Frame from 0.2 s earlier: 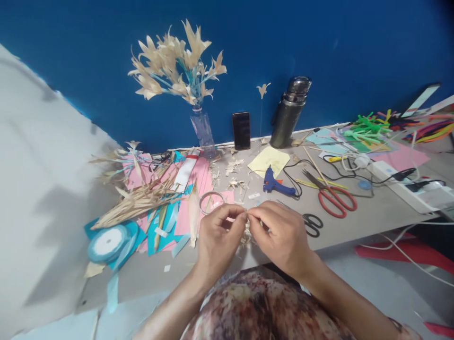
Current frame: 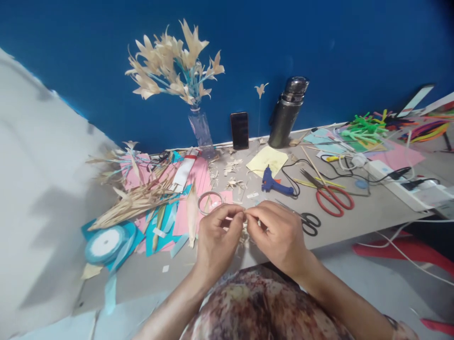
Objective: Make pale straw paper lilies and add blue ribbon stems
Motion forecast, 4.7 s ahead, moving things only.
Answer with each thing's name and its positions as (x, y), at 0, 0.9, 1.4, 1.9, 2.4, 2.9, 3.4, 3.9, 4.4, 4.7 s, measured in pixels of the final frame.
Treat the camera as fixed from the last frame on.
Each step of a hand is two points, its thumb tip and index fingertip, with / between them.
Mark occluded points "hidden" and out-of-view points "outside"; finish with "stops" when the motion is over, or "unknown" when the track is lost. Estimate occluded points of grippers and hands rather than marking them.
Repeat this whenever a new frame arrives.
left hand: (240, 215)/(246, 217) (240, 212)/(246, 211) (244, 216)/(247, 216) (244, 219)/(247, 219) (246, 221)/(249, 222) (242, 220)/(247, 219) (243, 219)/(246, 219) (245, 223)/(249, 222) (245, 221)/(241, 219) (241, 218)/(242, 222)

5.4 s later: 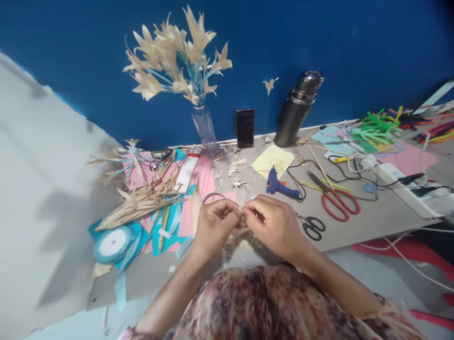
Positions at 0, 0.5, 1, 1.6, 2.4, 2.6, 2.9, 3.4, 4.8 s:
thin pale straw strip: (242, 211) (242, 214) (242, 214) (241, 214) (243, 217) (243, 219) (243, 220) (240, 218) (243, 226)
left hand: (242, 214)/(242, 219) (240, 220)/(244, 224) (243, 220)/(243, 224) (242, 220)/(240, 221) (242, 225)/(242, 228) (242, 226)/(242, 230) (242, 226)/(241, 228) (241, 225)/(239, 228) (241, 234)/(242, 237)
right hand: (251, 209)/(247, 219) (250, 212)/(252, 224) (253, 217)/(253, 226) (250, 212)/(248, 224) (250, 217)/(252, 228) (253, 219)/(252, 230) (253, 221)/(251, 229) (251, 218)/(249, 229) (253, 228)/(253, 238)

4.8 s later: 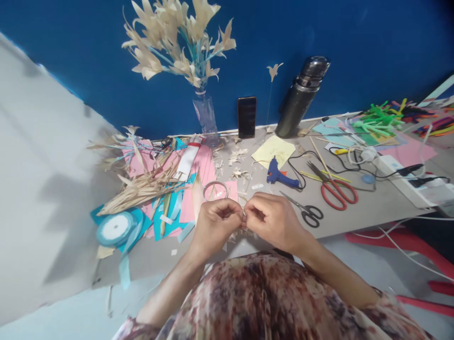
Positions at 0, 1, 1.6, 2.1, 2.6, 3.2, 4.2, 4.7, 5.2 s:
thin pale straw strip: (243, 210) (243, 212) (237, 212) (233, 198) (230, 194) (231, 190) (242, 201) (238, 201) (238, 206)
small white tape strip: hidden (244, 223) (238, 224) (234, 209) (228, 197) (226, 201) (239, 221) (237, 211) (238, 216)
left hand: (242, 217)/(242, 220) (244, 216)/(238, 215) (239, 216)/(234, 216) (232, 203)/(226, 202) (227, 198)/(230, 197) (226, 199)/(226, 200) (240, 215)/(237, 220) (231, 204)/(234, 206) (233, 208)/(238, 212)
right hand: (254, 212)/(253, 221) (248, 216)/(248, 225) (241, 216)/(240, 227) (238, 204)/(237, 212) (235, 194)/(234, 204) (238, 192)/(231, 196) (245, 209)/(247, 215) (242, 205)/(240, 213) (240, 211)/(239, 216)

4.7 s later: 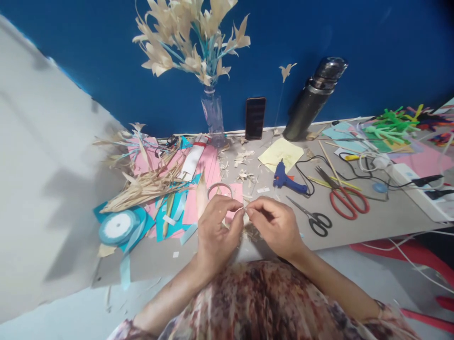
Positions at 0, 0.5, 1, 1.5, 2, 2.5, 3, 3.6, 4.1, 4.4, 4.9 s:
thin pale straw strip: (247, 206) (246, 211) (247, 215) (246, 214) (246, 216) (245, 217) (245, 217) (246, 214) (250, 214) (251, 219) (253, 225)
small white tape strip: (245, 217) (246, 222) (246, 224) (244, 224) (245, 225) (243, 227) (244, 226) (245, 224) hidden hidden hidden
left hand: (239, 209)/(243, 211) (241, 214)/(247, 218) (241, 217)/(245, 221) (241, 217)/(242, 221) (242, 218)/(243, 223) (241, 220)/(242, 225) (242, 219)/(242, 224) (242, 217)/(243, 218) (240, 214)/(242, 221) (245, 218)/(250, 222) (247, 223)/(255, 228)
right hand: (251, 210)/(248, 219) (248, 217)/(246, 222) (251, 220)/(248, 226) (250, 219)/(248, 227) (250, 219)/(247, 228) (250, 221)/(247, 231) (250, 220)/(249, 230) (252, 217)/(251, 226) (258, 212)/(255, 222) (258, 217)/(251, 224) (260, 222)/(255, 232)

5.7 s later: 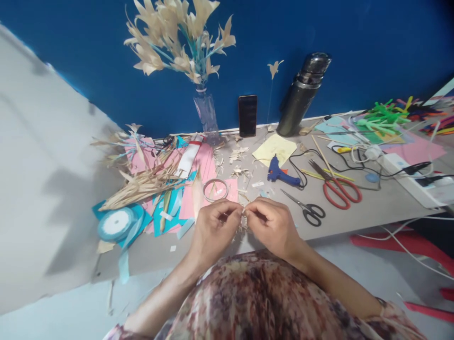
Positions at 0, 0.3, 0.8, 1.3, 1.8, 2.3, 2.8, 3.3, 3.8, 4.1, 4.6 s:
thin pale straw strip: (243, 211) (244, 213) (246, 209) (247, 211) (247, 213) (248, 212) (247, 211) (247, 213) (248, 218) stops
left hand: (238, 212)/(245, 217) (239, 215)/(249, 218) (239, 211)/(247, 215) (242, 214)/(250, 215) (240, 214)/(250, 219) (243, 211)/(252, 215) (242, 214)/(246, 214) (242, 215)/(251, 218) (244, 219)/(247, 226) (240, 217)/(246, 227) (243, 218)/(245, 231)

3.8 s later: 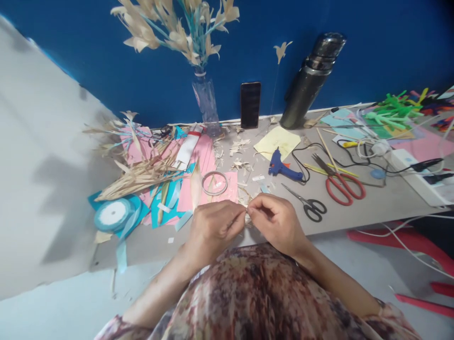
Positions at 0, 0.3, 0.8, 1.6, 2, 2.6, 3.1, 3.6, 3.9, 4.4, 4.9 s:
left hand: (243, 213)/(246, 221) (239, 211)/(245, 221) (242, 212)/(244, 225) (235, 208)/(241, 216) (243, 210)/(248, 217) (242, 210)/(249, 212) (243, 212)/(251, 216) (247, 216)/(251, 219) (247, 217)/(254, 218) (245, 216)/(258, 210) (243, 217)/(252, 209)

